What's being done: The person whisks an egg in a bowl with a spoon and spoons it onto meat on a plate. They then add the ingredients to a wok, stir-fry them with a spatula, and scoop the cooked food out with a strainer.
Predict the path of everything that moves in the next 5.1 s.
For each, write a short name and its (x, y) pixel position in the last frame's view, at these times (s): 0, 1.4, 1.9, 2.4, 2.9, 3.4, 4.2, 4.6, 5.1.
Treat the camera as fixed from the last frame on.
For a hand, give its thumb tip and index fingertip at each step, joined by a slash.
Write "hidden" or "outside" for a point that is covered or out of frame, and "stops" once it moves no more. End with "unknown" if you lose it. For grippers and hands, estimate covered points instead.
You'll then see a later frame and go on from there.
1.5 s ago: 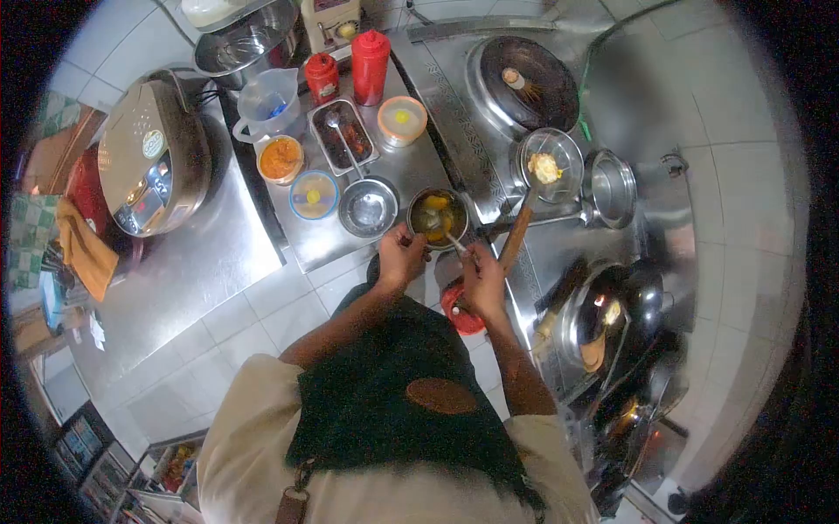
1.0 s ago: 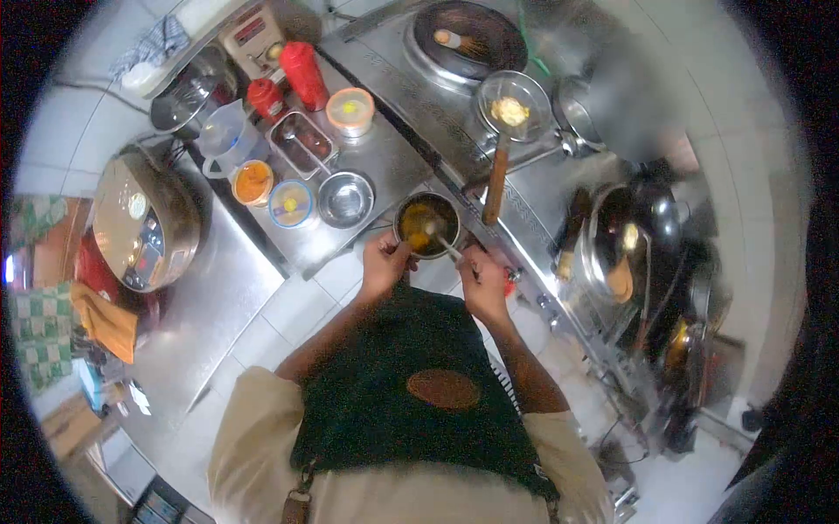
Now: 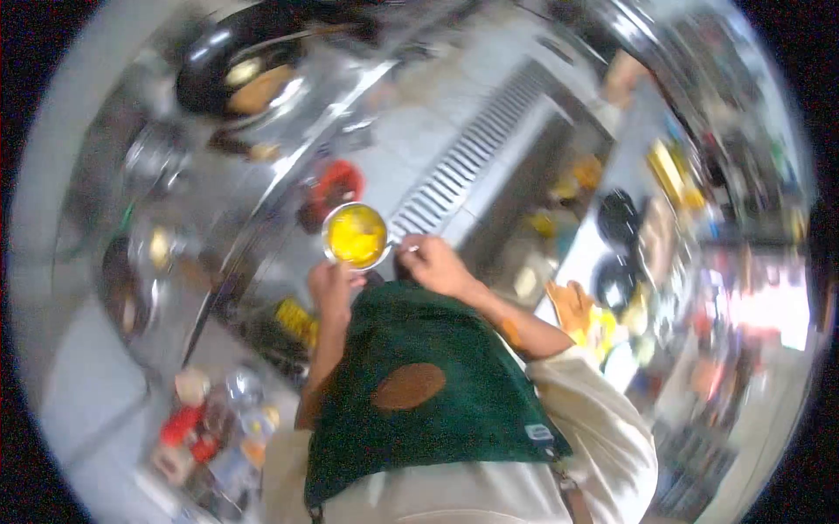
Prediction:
small steel bowl of beaten egg: (355, 236) (595, 328) (609, 323) (614, 320) (614, 320) (617, 326) stops
metal spoon: (384, 238) (604, 353) (622, 346) (622, 341) (620, 340) (623, 344) (638, 350) (624, 350) (640, 352)
left hand: (344, 257)/(349, 255) (587, 329)/(585, 329) (603, 319)/(602, 321) (607, 315)/(607, 316) (608, 315)/(606, 316) (609, 321)/(610, 321) stops
right hand: (407, 251)/(407, 251) (608, 362)/(604, 360) (621, 358)/(615, 357) (626, 352)/(620, 351) (624, 352)/(619, 350) (633, 352)/(627, 347) (649, 361)/(642, 356) (634, 355)/(627, 351) (652, 361)/(644, 359)

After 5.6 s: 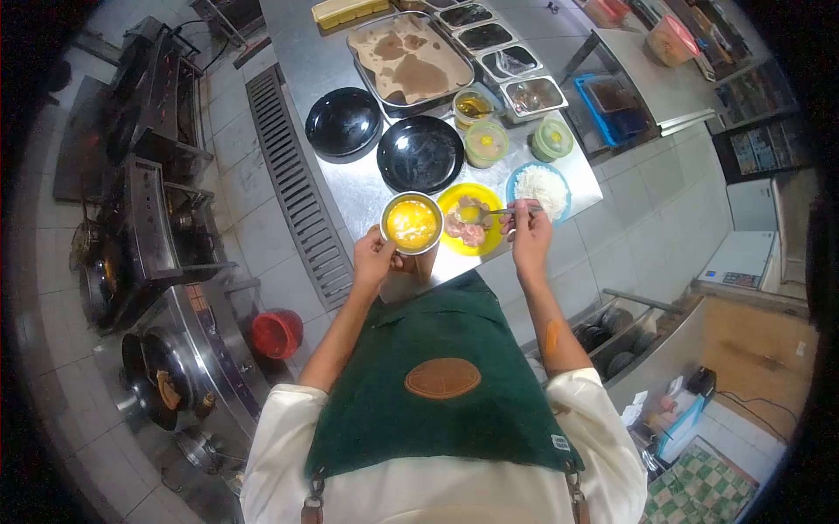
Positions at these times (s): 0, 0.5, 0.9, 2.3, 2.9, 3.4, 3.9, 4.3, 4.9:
small steel bowl of beaten egg: (412, 223) (411, 223) (419, 223) (413, 223) (421, 224) (423, 224) (438, 226) (440, 226) (423, 222)
metal spoon: (496, 212) (490, 238) (507, 232) (510, 226) (494, 232) (497, 221) (469, 235) (471, 229) (500, 220)
left hand: (394, 235)/(399, 236) (393, 240)/(394, 234) (400, 238)/(403, 236) (395, 238)/(399, 235) (400, 238)/(406, 234) (402, 238)/(407, 235) (415, 241)/(419, 236) (416, 238)/(415, 243) (401, 238)/(406, 230)
right hand: (520, 199)/(511, 203) (502, 240)/(501, 236) (537, 226)/(528, 227) (546, 217)/(532, 220) (506, 237)/(504, 234) (528, 213)/(516, 214) (495, 220)/(484, 227) (509, 211)/(497, 218) (523, 211)/(516, 214)

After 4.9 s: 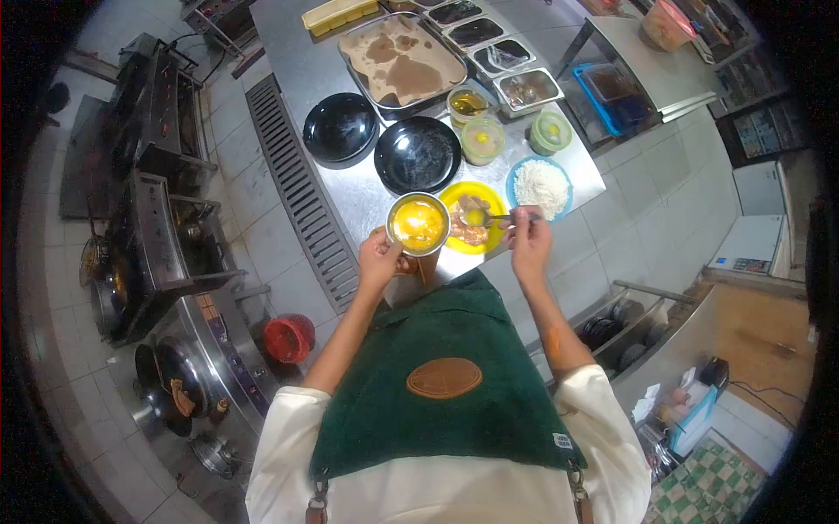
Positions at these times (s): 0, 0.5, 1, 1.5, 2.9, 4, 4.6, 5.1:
small steel bowl of beaten egg: (418, 224) (413, 226) (399, 219) (366, 212) (328, 253) hidden hidden hidden
metal spoon: (497, 217) (499, 227) (466, 221) (470, 239) hidden hidden hidden hidden
long metal wok spatula: hidden hidden hidden hidden (153, 381) (136, 392) (129, 376) (153, 381)
left hand: (400, 240)/(405, 232) (397, 242)/(401, 235) (388, 235)/(391, 238) (361, 228)/(366, 227) (305, 383)/(311, 383) (303, 389)/(306, 386) (297, 417)/(299, 416) (305, 409)/(308, 411)
right hand: (520, 208)/(513, 211) (516, 225)/(513, 223) (500, 210)/(487, 213) (487, 245)/(481, 239) (336, 255)/(342, 240) (131, 371)/(140, 374) (119, 352)/(121, 350) (149, 358)/(150, 360)

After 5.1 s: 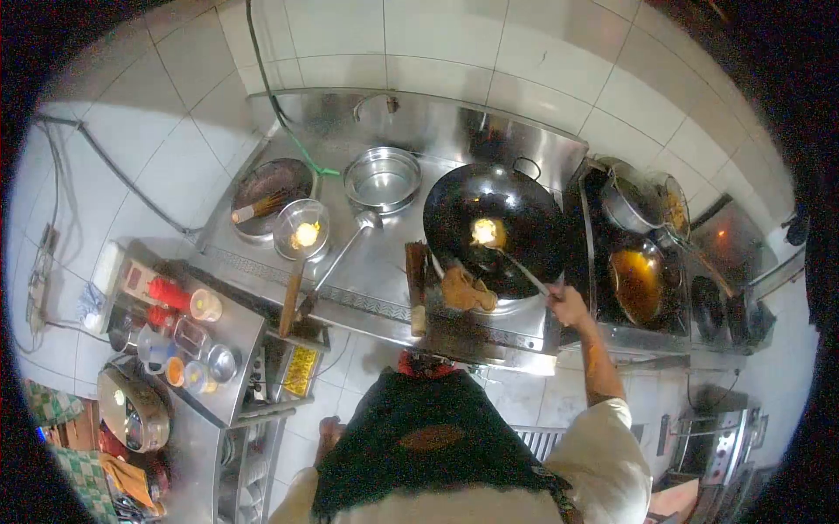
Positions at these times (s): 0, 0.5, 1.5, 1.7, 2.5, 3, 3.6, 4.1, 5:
long metal wok spatula: (524, 271) (539, 258) (518, 280) (505, 276) (500, 273) (499, 275) (499, 281) (416, 238) (389, 227)
fried egg: (485, 232) (466, 233) (471, 235) (455, 231) (449, 237) (448, 238) (457, 232) (372, 200) (306, 235)
left hand: (346, 414)/(342, 412) (347, 413)/(345, 411) (350, 421)/(345, 419) (348, 421)/(346, 420) (350, 420)/(343, 418) (348, 416)/(342, 415) (342, 414)/(339, 414) (332, 413)/(329, 415) (314, 413)/(317, 418)
right hand: (549, 299)/(546, 287) (569, 297)/(571, 279) (542, 308)/(541, 295) (532, 312)/(530, 293) (534, 319)/(533, 299) (533, 325)/(533, 302) (532, 322)/(532, 305) (479, 281)/(475, 260) (434, 256)/(433, 249)

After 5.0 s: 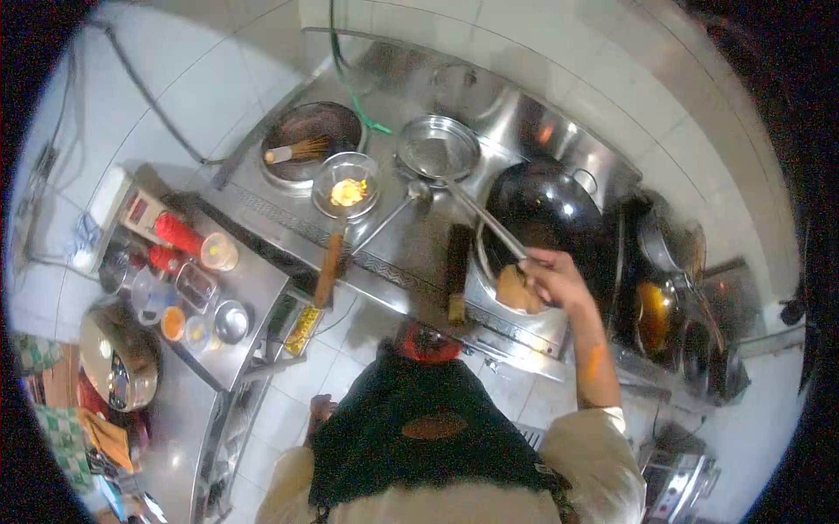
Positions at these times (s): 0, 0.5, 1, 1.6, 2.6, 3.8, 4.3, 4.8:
long metal wok spatula: (488, 220) (591, 262) (537, 240) (432, 245) (426, 259) stops
left hand: (323, 385)/(325, 390) (340, 359)/(342, 360) (323, 377)/(328, 379) (312, 387)/(318, 388) (372, 360)/(368, 360) (434, 454)/(432, 451) outside outside
right hand: (526, 261)/(520, 252) (605, 319)/(613, 304) (540, 304)/(535, 309) (428, 285)/(440, 282) (453, 395)/(454, 389) outside outside outside

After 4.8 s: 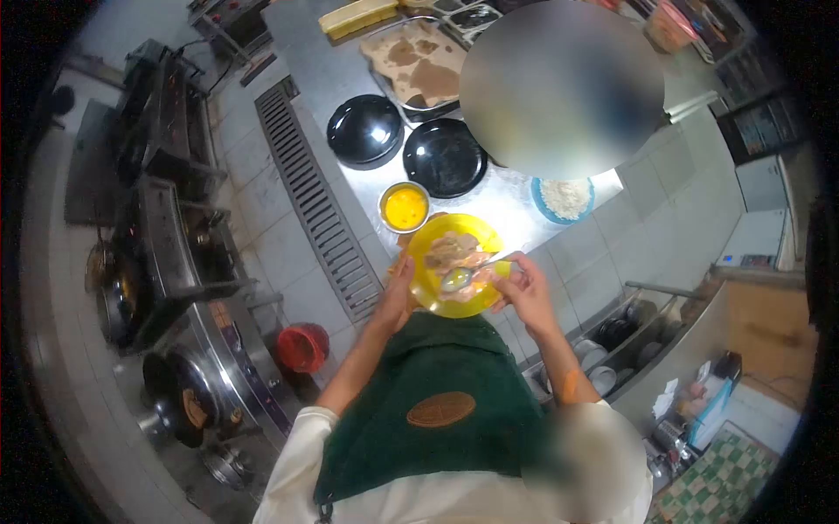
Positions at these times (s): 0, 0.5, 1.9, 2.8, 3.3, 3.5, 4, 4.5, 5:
metal spoon: (481, 269) (243, 337) (134, 375) (147, 418) (150, 431) (141, 421) (140, 417) (155, 401) (155, 396)
yellow plastic plate: (455, 265) (282, 312) (167, 381) (176, 423) (169, 433) (165, 430) (163, 423) (170, 419) (168, 418)
pile of raw meat pieces: (455, 263) (280, 310) (168, 383) (176, 424) (171, 434) (166, 430) (157, 422) (166, 411) (161, 398)
left hand: (409, 255)/(427, 248) (238, 329)/(255, 310) (170, 411)/(172, 398) (182, 449)/(183, 438) (171, 456)/(173, 445) (168, 452)/(172, 444) (161, 439)/(169, 437) (163, 431)/(172, 433) (162, 427)/(169, 433)
right hand: (498, 274)/(499, 256) (268, 310)/(272, 311) (135, 355)/(136, 357) (146, 405)/(146, 405) (149, 417)/(150, 417) (142, 412)/(143, 413) (144, 404)/(144, 405) (163, 391)/(162, 398) (164, 392)/(160, 397)

